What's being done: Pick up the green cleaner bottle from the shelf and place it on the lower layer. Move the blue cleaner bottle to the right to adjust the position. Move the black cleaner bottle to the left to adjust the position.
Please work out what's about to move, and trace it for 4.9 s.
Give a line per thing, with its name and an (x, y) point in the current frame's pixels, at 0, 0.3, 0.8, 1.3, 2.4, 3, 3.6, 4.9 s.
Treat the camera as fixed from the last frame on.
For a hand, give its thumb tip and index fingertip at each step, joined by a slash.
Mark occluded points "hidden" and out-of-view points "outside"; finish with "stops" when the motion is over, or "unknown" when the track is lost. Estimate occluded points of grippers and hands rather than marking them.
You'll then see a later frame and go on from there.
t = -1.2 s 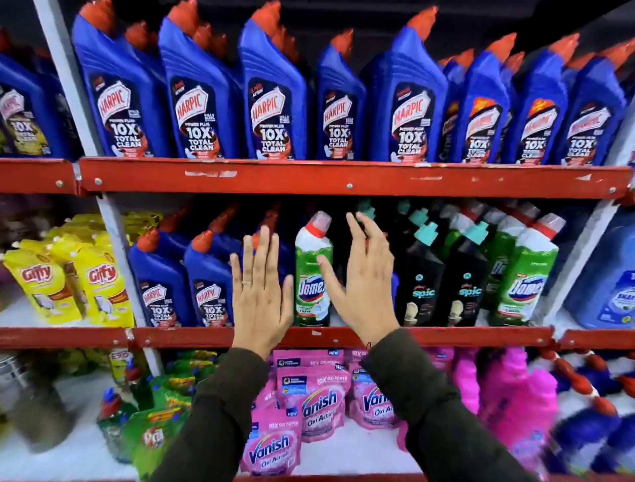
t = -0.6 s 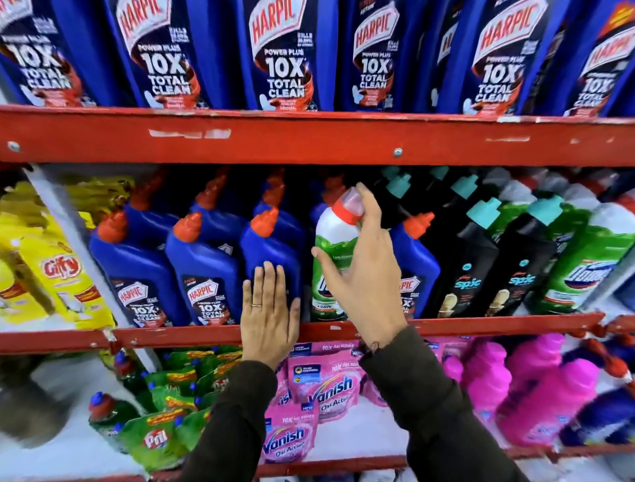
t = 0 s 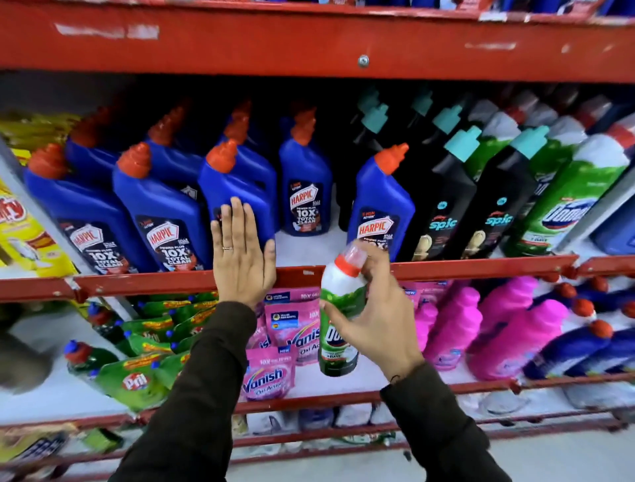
green Domex cleaner bottle: (341, 313) (337, 351) (340, 353) stops
blue Harpic cleaner bottle: (380, 209) (380, 209) (380, 209) (380, 209) (311, 204) (304, 206) (313, 214) (313, 214)
black Spic cleaner bottle: (498, 199) (498, 199) (498, 199) (498, 199) (498, 199) (498, 199) (498, 199) (477, 219)
right hand: (322, 301)/(353, 250) (322, 351)/(351, 319) (322, 357)/(354, 316) (369, 232)/(395, 199) (297, 195)/(335, 161) (286, 193)/(325, 160) (391, 172)/(435, 144) (484, 156)/(514, 159)

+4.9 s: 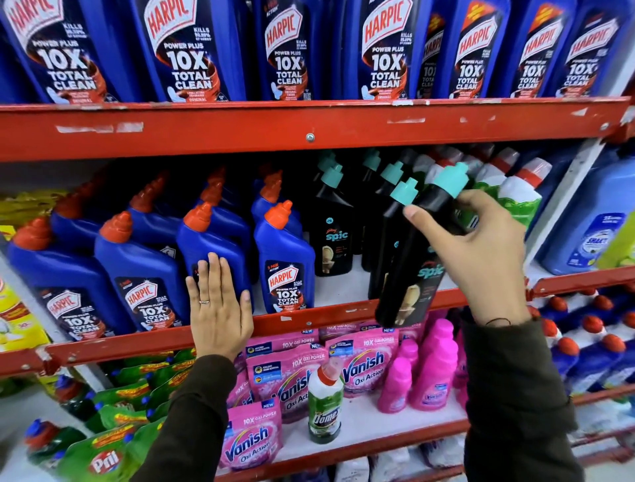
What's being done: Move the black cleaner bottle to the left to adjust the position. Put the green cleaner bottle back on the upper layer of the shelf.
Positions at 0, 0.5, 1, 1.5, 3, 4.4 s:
green Domex cleaner bottle: (325, 400) (325, 400) (325, 400) (325, 400) (479, 253) (454, 231)
black Spic cleaner bottle: (422, 253) (346, 248) (336, 252) (340, 249) stops
right hand: (414, 202)/(442, 202) (327, 223)/(366, 213) (312, 228)/(350, 205) (306, 310)/(340, 315) (457, 236)/(503, 216) (434, 231)/(475, 194)

